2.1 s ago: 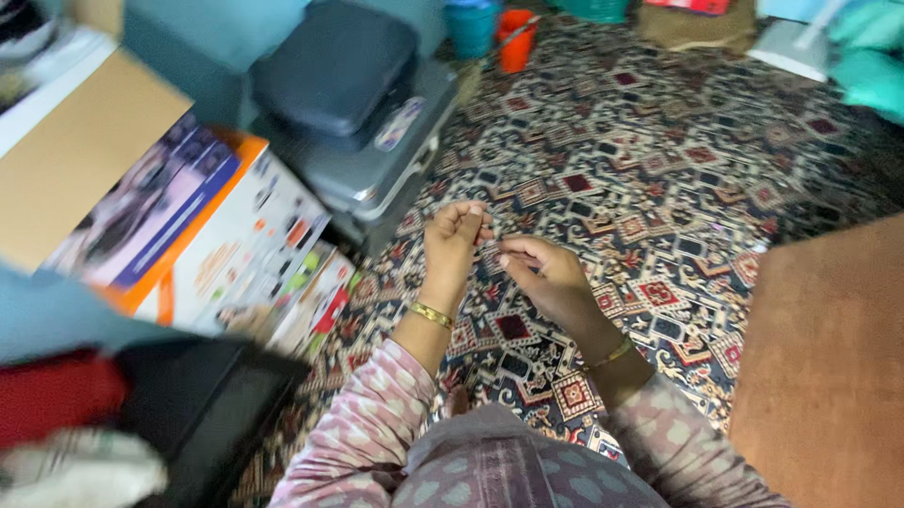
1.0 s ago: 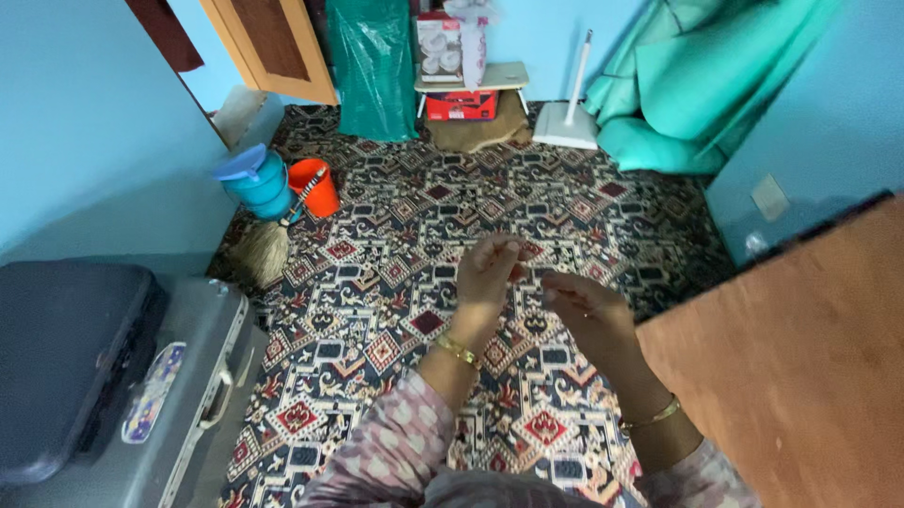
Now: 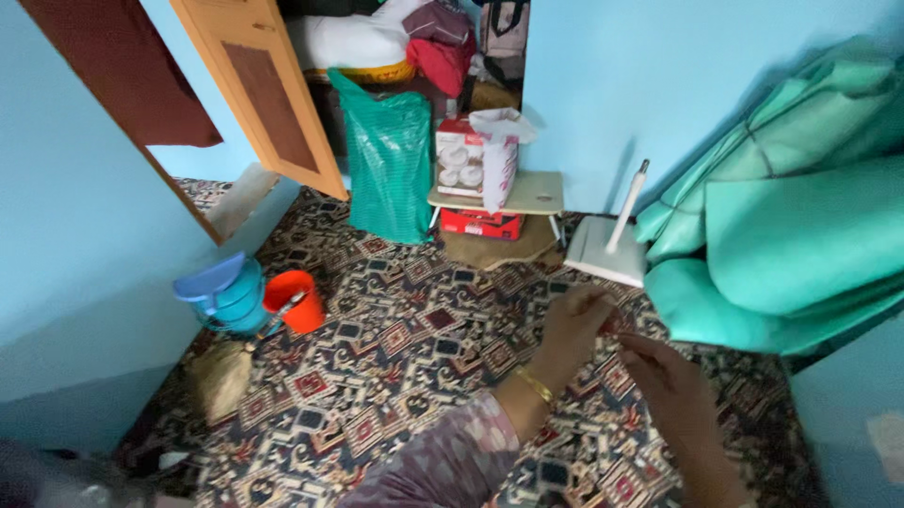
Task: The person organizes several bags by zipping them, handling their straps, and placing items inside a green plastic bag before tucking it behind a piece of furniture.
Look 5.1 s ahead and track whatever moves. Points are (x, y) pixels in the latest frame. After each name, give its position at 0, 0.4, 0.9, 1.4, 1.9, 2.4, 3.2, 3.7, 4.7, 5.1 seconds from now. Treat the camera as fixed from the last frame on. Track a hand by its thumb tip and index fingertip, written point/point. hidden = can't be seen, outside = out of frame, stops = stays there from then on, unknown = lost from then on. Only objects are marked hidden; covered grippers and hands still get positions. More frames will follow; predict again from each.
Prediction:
left hand: (609, 297)/(618, 299) (654, 205)/(656, 206) (704, 115)/(707, 120) (664, 109)/(664, 111) (478, 184)/(466, 189) (380, 234)/(373, 238) (410, 106)/(412, 108) (377, 96)/(380, 99) (348, 105)/(352, 111) (355, 107)/(359, 113)
right hand: (628, 352)/(626, 340) (667, 245)/(659, 233) (709, 162)/(708, 154) (686, 130)/(676, 127) (502, 205)/(484, 209) (434, 251)/(417, 256) (433, 121)/(426, 127) (402, 93)/(400, 99) (397, 126)/(394, 130) (393, 118)/(391, 120)

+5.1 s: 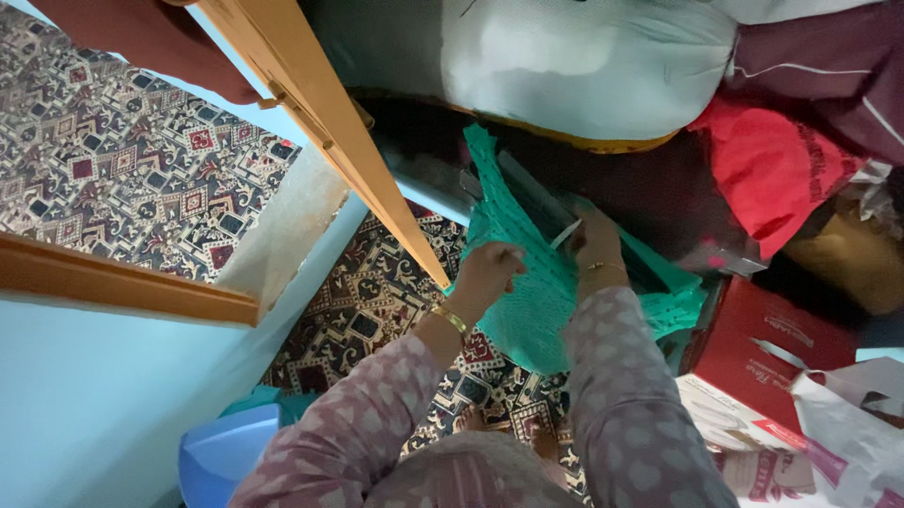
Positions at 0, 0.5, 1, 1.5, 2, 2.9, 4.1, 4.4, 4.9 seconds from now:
green plastic bag of flat panels: (554, 261) (526, 286) (517, 307) (505, 340) (483, 399) outside outside outside outside
left hand: (520, 252)/(523, 254) (515, 284)/(518, 276) (520, 292)/(519, 288) (539, 305)/(537, 340) (489, 352)/(501, 380) outside outside outside outside
right hand: (584, 207)/(579, 215) (544, 249)/(543, 258) (540, 270)/(524, 291) (526, 310)/(522, 336) (474, 340)/(493, 365) outside outside outside outside

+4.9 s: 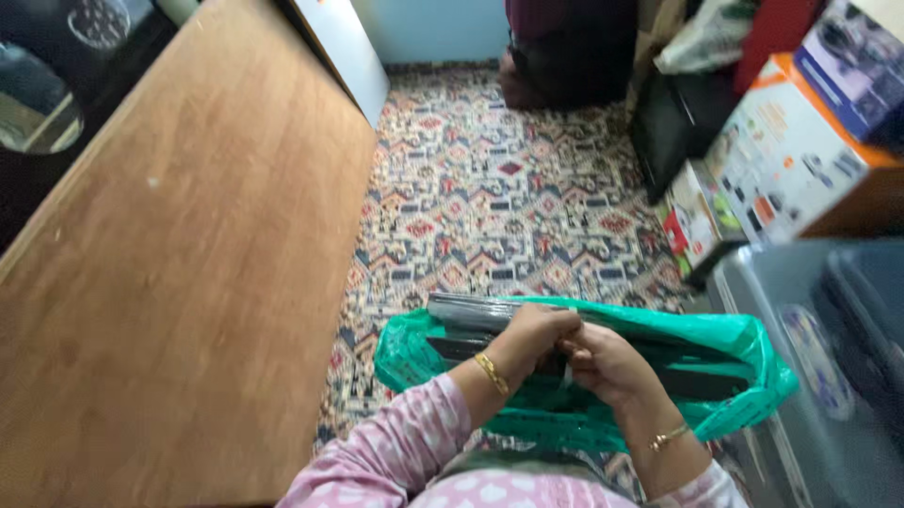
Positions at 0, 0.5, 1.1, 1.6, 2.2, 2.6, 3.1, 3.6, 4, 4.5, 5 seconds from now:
green plastic bag of flat panels: (579, 370) (499, 172) (446, 44) outside outside outside (347, 5) (342, 1) outside outside (342, 5)
left hand: (576, 322)/(570, 337) (494, 137)/(492, 149) (433, 21)/(431, 27) outside outside outside outside/(330, 1) (317, 0)/(321, 2) outside outside/(332, 0) (332, 15)/(326, 18)
right hand: (569, 324)/(566, 335) (491, 147)/(494, 152) (434, 37)/(434, 42) outside outside outside/(353, 1) (331, 9)/(334, 11) (318, 0)/(323, 10) outside/(327, 2) outside outside

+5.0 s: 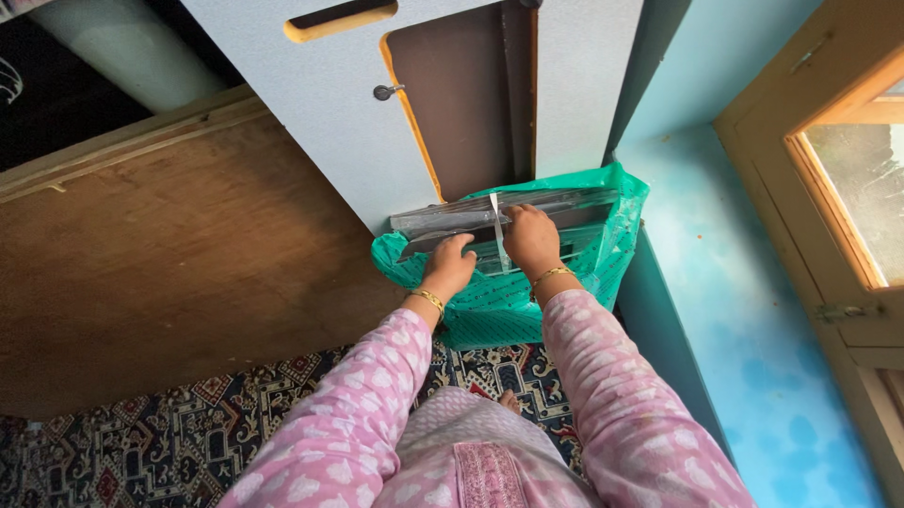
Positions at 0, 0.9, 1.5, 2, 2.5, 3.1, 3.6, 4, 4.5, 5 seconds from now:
green plastic bag of flat panels: (516, 254) (506, 253) (509, 284) (520, 367) (520, 415) (602, 449) (649, 365) (645, 278) (632, 231) (638, 231)
left hand: (471, 251)/(469, 236) (503, 209)/(504, 229) (505, 247)/(512, 261) (511, 324)/(521, 345) (539, 362)/(536, 380) (647, 416)/(634, 428) (702, 345)/(687, 360) (679, 257)/(672, 265) (642, 183)/(636, 195) (654, 196)/(647, 202)
right hand: (512, 227)/(507, 213) (589, 185)/(613, 155) (605, 240)/(638, 206) (602, 325)/(602, 300) (625, 446)/(648, 432) outside (690, 470)/(730, 487) (691, 358)/(724, 364) (679, 261)/(707, 264) (693, 275)/(729, 275)

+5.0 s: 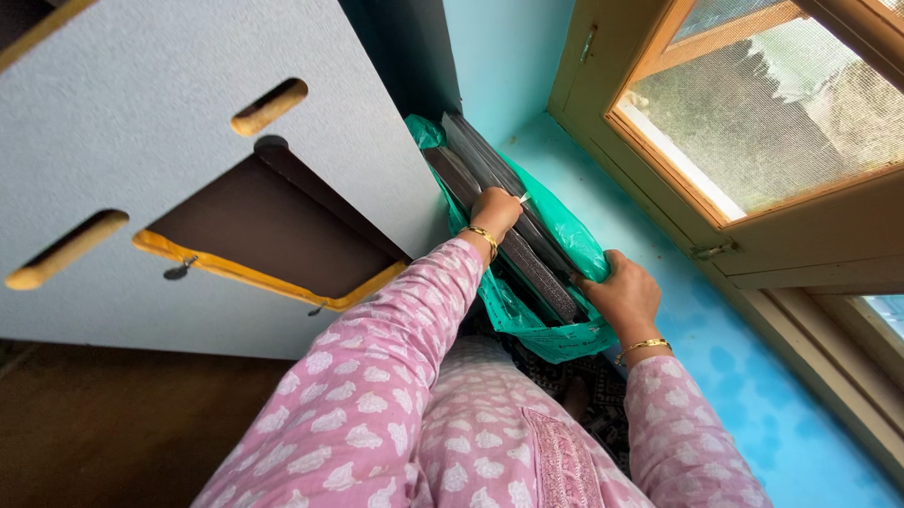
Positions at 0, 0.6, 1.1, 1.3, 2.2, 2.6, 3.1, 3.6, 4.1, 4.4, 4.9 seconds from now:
green plastic bag of flat panels: (516, 247) (518, 234) (526, 246) (521, 241) (525, 229) (535, 242) (524, 237) (514, 214) (502, 204) stops
left hand: (518, 204)/(516, 210) (505, 251)/(457, 250) (523, 230)/(506, 240) (521, 234)/(510, 221) (519, 231)/(515, 227) (514, 229)/(515, 229) (502, 217)/(502, 218) (501, 203)/(493, 204) (475, 172)/(479, 170) stops
right hand: (572, 278)/(603, 263) (567, 287)/(596, 238) (564, 237)/(568, 225) (547, 228)/(533, 201) (527, 227)/(529, 213) (528, 230)/(531, 220) (515, 216)/(519, 208) (516, 206)/(518, 191) (488, 179)/(493, 164) (493, 180)/(502, 169) (503, 179)/(502, 170)

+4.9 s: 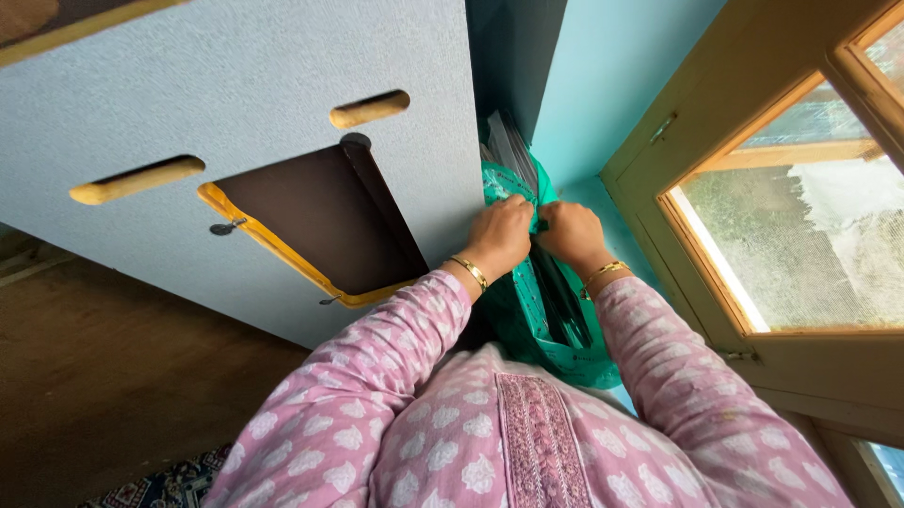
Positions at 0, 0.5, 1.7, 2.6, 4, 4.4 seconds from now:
green plastic bag of flat panels: (540, 261) (533, 262) (544, 293) (550, 305) (552, 320) (567, 336)
left hand: (520, 224)/(526, 221) (529, 231)/(518, 192) (550, 294)/(551, 259) (603, 403)/(571, 412) (525, 350)/(527, 338) (528, 354)/(534, 346)
right hand: (546, 238)/(547, 229) (538, 238)/(534, 197) (562, 304)/(559, 256) (569, 308)/(561, 265) (571, 354)/(573, 348) (590, 363)/(592, 356)

